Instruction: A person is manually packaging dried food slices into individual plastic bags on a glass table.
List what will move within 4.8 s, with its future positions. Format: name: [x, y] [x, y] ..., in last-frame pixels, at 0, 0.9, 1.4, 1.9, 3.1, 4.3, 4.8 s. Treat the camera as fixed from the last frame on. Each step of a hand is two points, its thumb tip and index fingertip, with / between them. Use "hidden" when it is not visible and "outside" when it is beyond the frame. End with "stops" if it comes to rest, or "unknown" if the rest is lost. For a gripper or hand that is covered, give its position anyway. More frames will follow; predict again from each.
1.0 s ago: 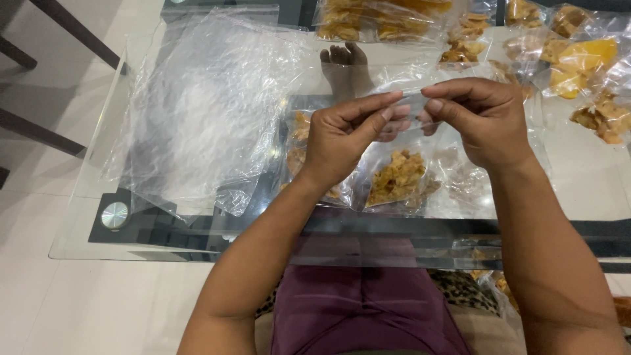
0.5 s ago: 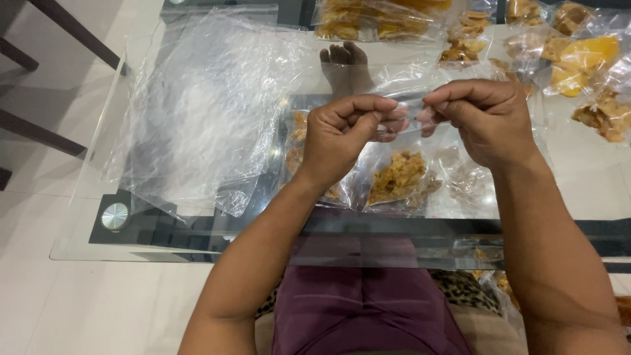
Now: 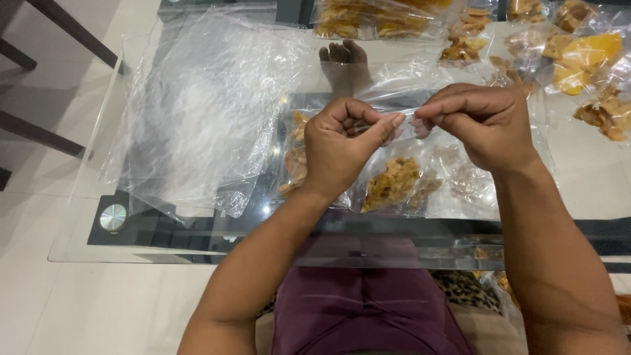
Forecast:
small clear plastic bag of dried food slices: [395, 172] [399, 165] [399, 161] [399, 158] [399, 153] [399, 147] [396, 146]
left hand: [399, 121]/[383, 124] [389, 118]/[394, 100] [378, 115]/[389, 98] [373, 113]/[387, 103] [384, 112]/[386, 98] [383, 111]/[384, 104] [382, 111]/[383, 93]
right hand: [430, 113]/[423, 113] [426, 109]/[422, 99] [431, 111]/[424, 93] [435, 108]/[426, 97] [428, 106]/[425, 92] stops

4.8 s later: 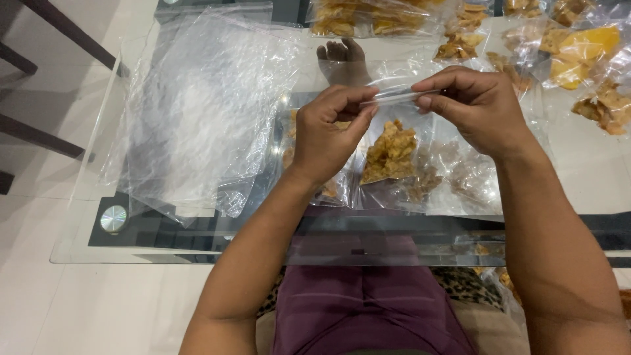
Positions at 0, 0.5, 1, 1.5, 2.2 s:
left hand: [376, 108]/[376, 90] [375, 109]/[378, 98] [368, 113]/[383, 101] [377, 110]/[380, 96] [371, 112]/[381, 103]

